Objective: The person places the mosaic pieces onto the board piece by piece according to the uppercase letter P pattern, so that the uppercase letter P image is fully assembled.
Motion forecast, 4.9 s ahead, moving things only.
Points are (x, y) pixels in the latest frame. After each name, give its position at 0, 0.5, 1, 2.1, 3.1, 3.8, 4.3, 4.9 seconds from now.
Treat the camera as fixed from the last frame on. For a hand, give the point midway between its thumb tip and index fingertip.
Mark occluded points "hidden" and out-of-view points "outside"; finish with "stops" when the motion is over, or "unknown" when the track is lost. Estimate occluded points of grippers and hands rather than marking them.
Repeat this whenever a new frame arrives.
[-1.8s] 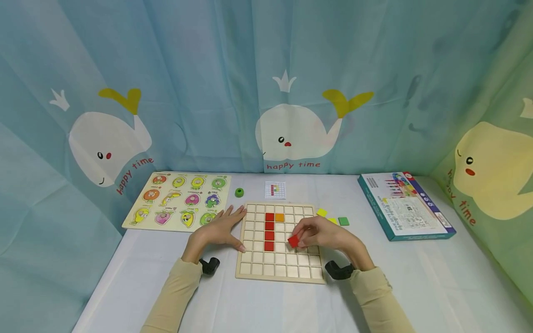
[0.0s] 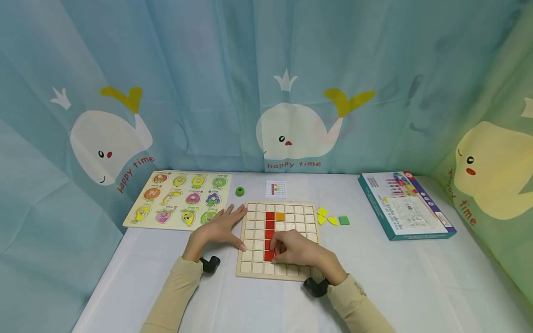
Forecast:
right hand: (283, 257) (283, 256) (282, 259) (300, 237) (351, 215) (355, 222) (355, 219) (345, 215)

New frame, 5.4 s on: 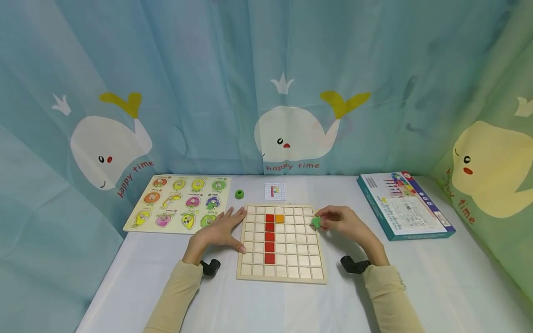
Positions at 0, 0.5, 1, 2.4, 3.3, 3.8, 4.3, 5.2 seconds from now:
green square tile: (316, 222) (298, 226) (285, 233) (280, 237) stops
right hand: (329, 220) (312, 224) (298, 232) (313, 225) (333, 211) (330, 220) (330, 221) (323, 221)

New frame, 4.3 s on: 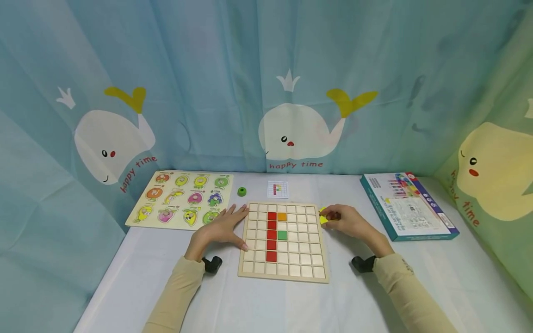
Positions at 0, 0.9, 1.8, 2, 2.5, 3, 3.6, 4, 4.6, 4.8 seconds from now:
yellow quarter-circle tile: (323, 220) (317, 218) (294, 235) stops
right hand: (332, 221) (326, 221) (303, 232) (302, 233) (303, 232) (318, 227) (335, 216) (338, 211) stops

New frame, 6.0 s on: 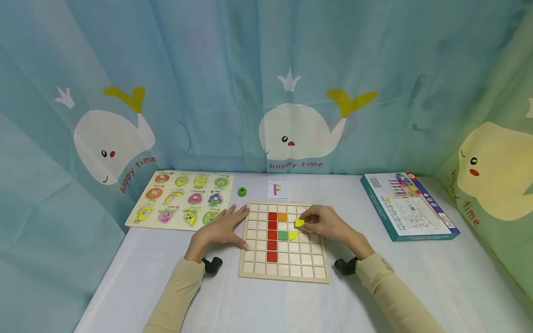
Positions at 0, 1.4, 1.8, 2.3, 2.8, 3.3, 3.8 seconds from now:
yellow quarter-circle tile: (334, 225) (334, 225) (334, 225) (333, 224) (332, 224) (331, 223) (322, 214)
right hand: (311, 224) (315, 226) (331, 227) (344, 223) (345, 223) (341, 223) (331, 215)

